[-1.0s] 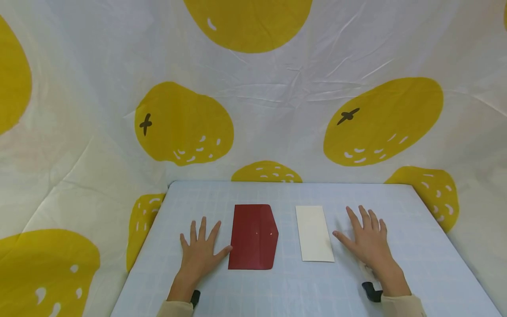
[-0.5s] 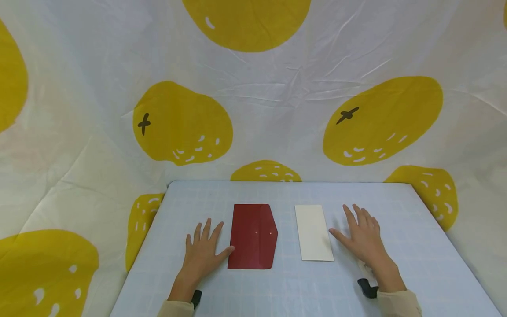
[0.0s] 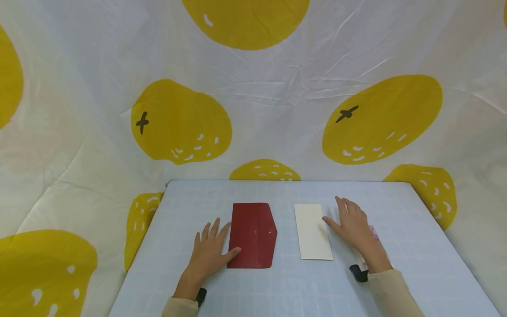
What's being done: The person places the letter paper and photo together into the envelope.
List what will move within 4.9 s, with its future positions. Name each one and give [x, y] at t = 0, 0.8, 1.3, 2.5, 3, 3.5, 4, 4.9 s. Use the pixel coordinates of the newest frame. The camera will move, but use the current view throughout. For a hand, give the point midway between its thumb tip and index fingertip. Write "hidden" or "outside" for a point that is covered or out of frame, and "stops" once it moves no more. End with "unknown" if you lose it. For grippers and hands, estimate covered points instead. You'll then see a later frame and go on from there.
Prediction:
white folded letter paper: [313, 232] [313, 232] [313, 232] [316, 233] [313, 231] [305, 226] [291, 220] [278, 219]
left hand: [233, 238] [244, 248] [244, 252] unknown
right hand: [332, 210] [318, 207] [316, 211] [325, 209] [327, 208] [320, 202] [308, 197] [292, 197]

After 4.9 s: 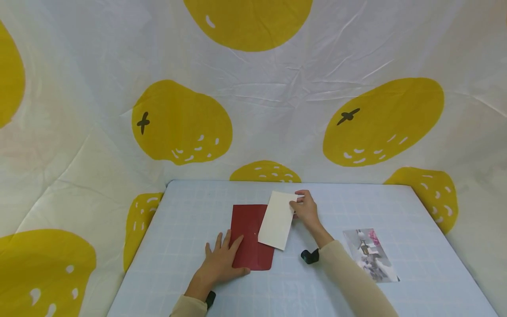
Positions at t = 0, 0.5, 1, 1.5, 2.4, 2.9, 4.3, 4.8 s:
white folded letter paper: [278, 221] [275, 226] [273, 229] [271, 230] [268, 237] stops
right hand: [293, 199] [288, 204] [286, 206] [283, 207] [280, 214] [279, 214] [268, 211] [272, 220]

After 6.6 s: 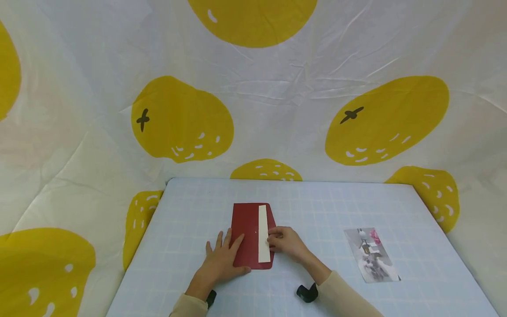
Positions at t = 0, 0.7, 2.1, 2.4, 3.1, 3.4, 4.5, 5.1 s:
right hand: [267, 239] [265, 254] [261, 250] [276, 243] [332, 226] [355, 222] [376, 234] [378, 239]

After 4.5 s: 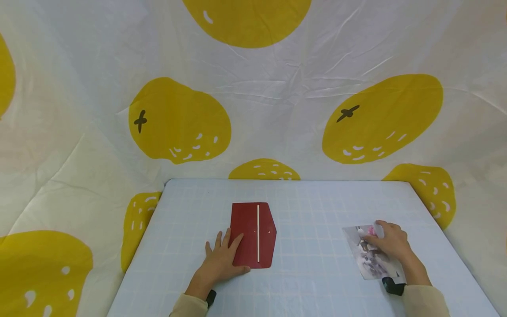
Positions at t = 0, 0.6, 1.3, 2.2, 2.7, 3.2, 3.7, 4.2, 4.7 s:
gray and pink photo: [371, 252] [369, 254] [364, 251] [343, 239] [323, 228] [305, 226] [289, 224] [277, 225] [273, 229]
right hand: [374, 232] [376, 236] [372, 232] [354, 219] [335, 209] [316, 208] [300, 208] [289, 209] [284, 213]

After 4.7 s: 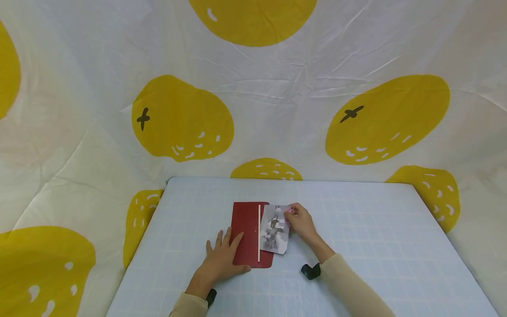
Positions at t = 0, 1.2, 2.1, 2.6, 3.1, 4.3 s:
right hand: [285, 213] [275, 215] [267, 215] [271, 218] [276, 225] unknown

